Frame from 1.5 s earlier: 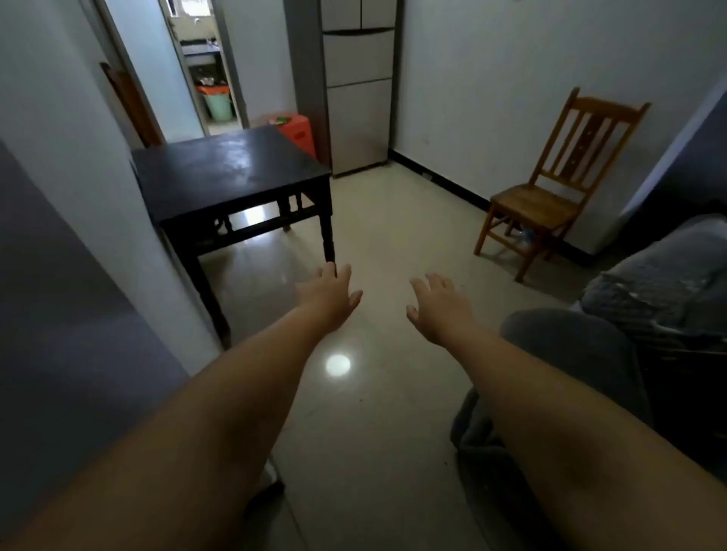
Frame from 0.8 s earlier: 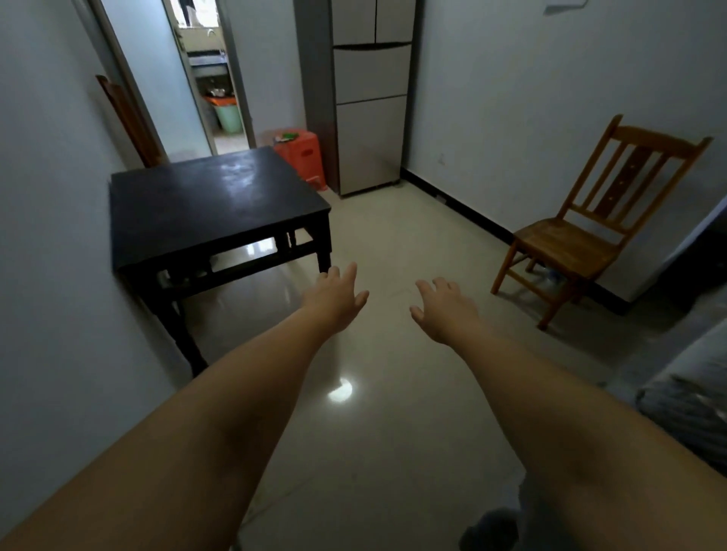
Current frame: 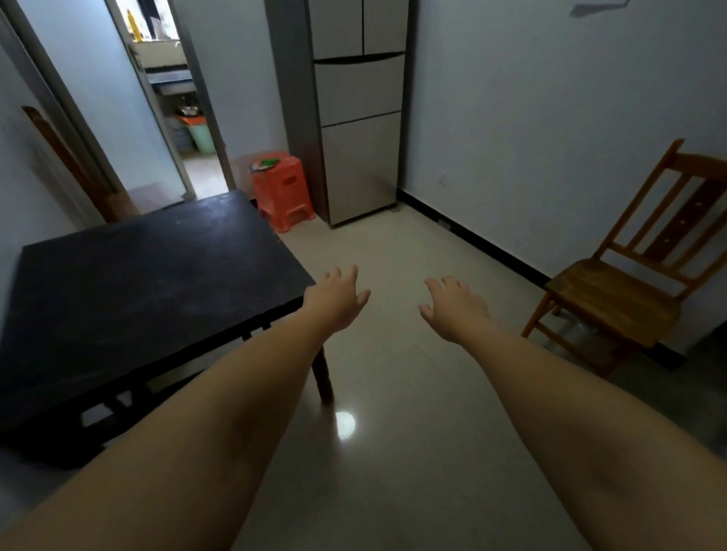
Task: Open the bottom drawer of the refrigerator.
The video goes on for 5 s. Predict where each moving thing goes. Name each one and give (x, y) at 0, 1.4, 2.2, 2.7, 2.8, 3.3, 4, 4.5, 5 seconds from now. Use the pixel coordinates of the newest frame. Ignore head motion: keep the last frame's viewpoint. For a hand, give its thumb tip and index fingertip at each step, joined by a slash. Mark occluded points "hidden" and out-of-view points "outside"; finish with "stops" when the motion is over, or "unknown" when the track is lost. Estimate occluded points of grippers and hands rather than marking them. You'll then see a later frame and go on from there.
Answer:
grey refrigerator compartment door: (360, 90) (360, 90) (360, 90) (360, 90) (360, 90) (361, 94) (376, 101) (413, 106) (432, 119)
left hand: (367, 289)/(352, 265) (363, 119)/(354, 117) (344, 91)/(335, 86) (321, 80)/(312, 77) (319, 79)/(310, 77) (320, 77)/(313, 80) (362, 83)/(356, 83) (399, 76)/(401, 71) (435, 70)/(439, 60)
right hand: (421, 302)/(429, 278) (391, 126)/(394, 120) (365, 91)/(366, 87) (340, 76)/(341, 71) (337, 72)/(338, 67) (330, 74)/(331, 68) (372, 79)/(365, 69) (421, 66)/(422, 74) (448, 66)/(454, 62)

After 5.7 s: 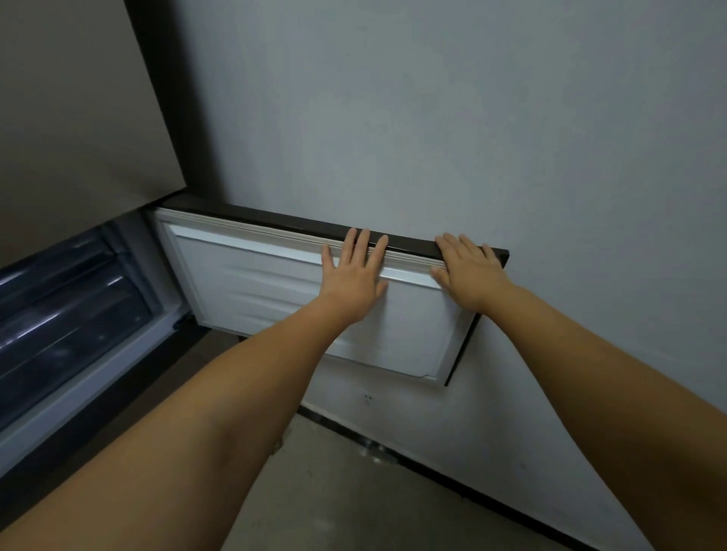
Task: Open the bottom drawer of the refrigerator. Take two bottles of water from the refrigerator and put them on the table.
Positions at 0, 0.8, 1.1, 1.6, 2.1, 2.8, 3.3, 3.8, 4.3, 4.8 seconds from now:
grey refrigerator compartment door: (324, 292) (286, 263) stops
clear plastic refrigerator drawer: (66, 335) (66, 335) (66, 335) (59, 372) (56, 375) (76, 392) (136, 426) (135, 431) (97, 471) (97, 471)
water bottle with red and white label: hidden hidden hidden hidden hidden (86, 392) (86, 392) (86, 392) (86, 392) (85, 407)
left hand: (386, 275)/(381, 232) (158, 373)/(149, 373) (16, 410)/(37, 421) outside outside outside (43, 507)/(33, 489) (49, 516)/(44, 491) (75, 409)/(98, 400) (40, 440)/outside
right hand: (434, 265)/(439, 234) (238, 333)/(225, 318) (151, 339)/(159, 347) (71, 309)/(65, 311) (79, 305)/(70, 310) (128, 336)/(110, 335) (187, 367)/(173, 363) (188, 371)/(178, 366) (102, 390)/(104, 403) (66, 384)/(138, 339)

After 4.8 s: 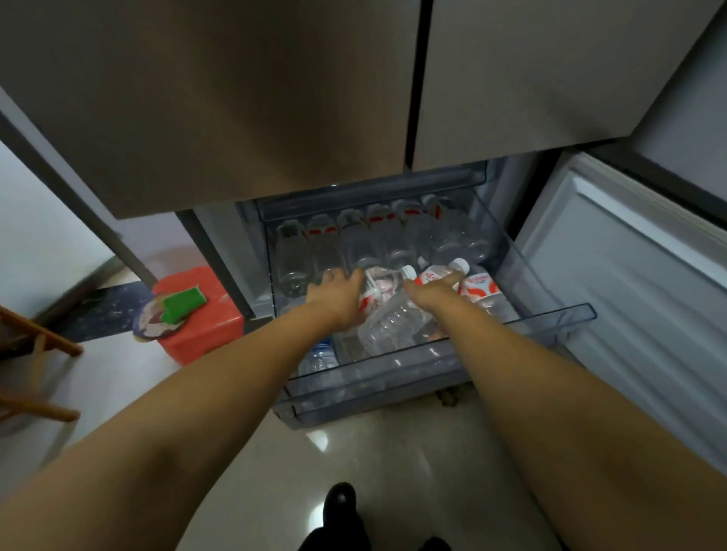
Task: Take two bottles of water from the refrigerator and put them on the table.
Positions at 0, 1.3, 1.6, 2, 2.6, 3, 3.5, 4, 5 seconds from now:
water bottle with red and white label: (346, 298) (455, 277) (570, 411) outside outside outside hidden hidden hidden
water bottle with red and white label: (409, 309) (550, 314) (689, 501) outside outside outside hidden hidden hidden
left hand: (372, 309)/(359, 269) (482, 269)/(488, 282) (621, 426)/(597, 393) outside outside outside unknown
right hand: (403, 278)/(460, 272) (570, 271)/(542, 280) (669, 445)/(710, 453) outside outside unknown

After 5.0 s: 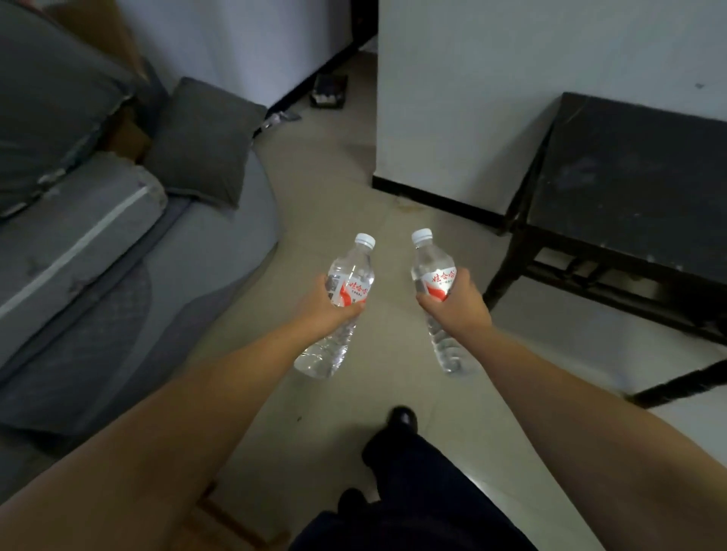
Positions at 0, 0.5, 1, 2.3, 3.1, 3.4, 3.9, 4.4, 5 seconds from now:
water bottle with red and white label: (340, 307) (401, 203) (458, 144) (651, 91) outside stops
water bottle with red and white label: (441, 302) (474, 222) (522, 170) (688, 128) outside outside stops
left hand: (365, 306)/(342, 283) (421, 202)/(403, 186) (478, 140)/(464, 130) (665, 90)/(664, 82) outside outside outside (720, 105)/(715, 110) (616, 91)/(614, 93)
right hand: (419, 292)/(448, 275) (458, 201)/(483, 193) (508, 148)/(533, 144) (689, 99)/(718, 109) outside outside outside outside (636, 106)/(651, 107)

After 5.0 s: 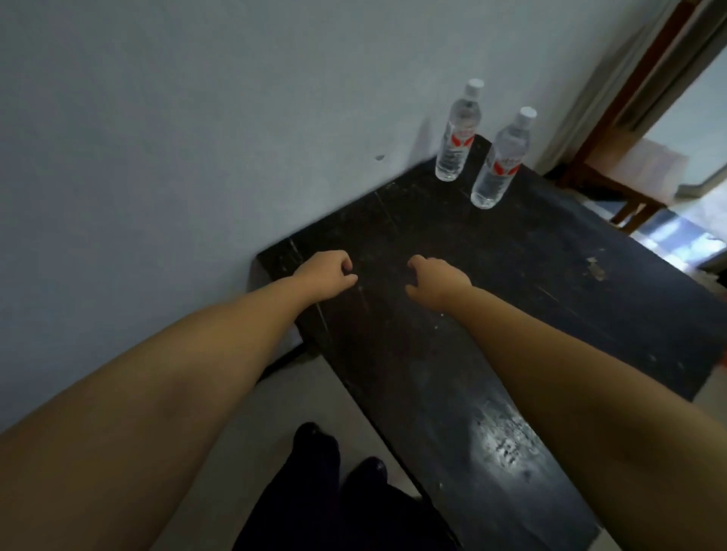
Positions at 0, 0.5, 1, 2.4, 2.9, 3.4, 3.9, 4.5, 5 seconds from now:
left hand: (357, 276)/(349, 270) (218, 422)/(212, 412) outside unknown
right hand: (405, 285)/(410, 262) (298, 392)/(298, 370) outside unknown

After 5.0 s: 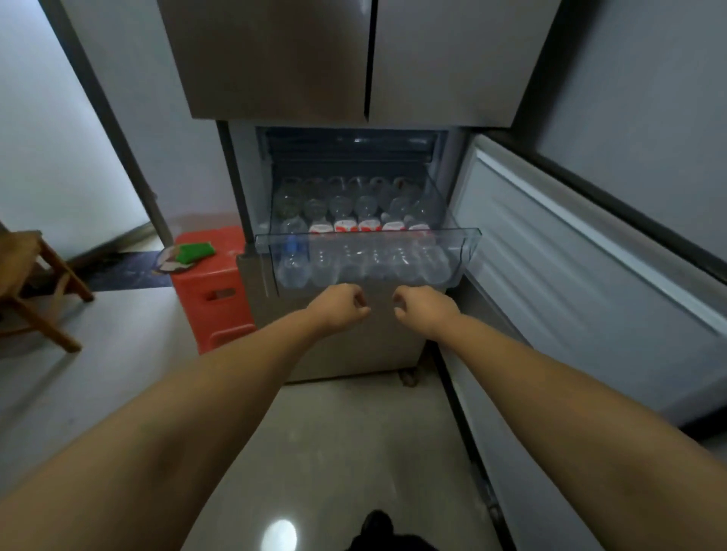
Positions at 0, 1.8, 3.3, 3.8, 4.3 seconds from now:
water bottle with red and white label: (384, 194) (395, 190) (389, 211) (380, 191) (402, 195)
water bottle with red and white label: (410, 195) (418, 188) (416, 202) (412, 168) (448, 208)
left hand: (369, 308)/(363, 304) (401, 198)/(396, 201) (401, 205)/(375, 203) (391, 182)/(395, 197) (419, 174)/(434, 204)
right hand: (395, 305)/(395, 296) (416, 207)/(430, 208) (398, 203)/(407, 212) (421, 171)/(406, 182) (466, 199)/(442, 210)

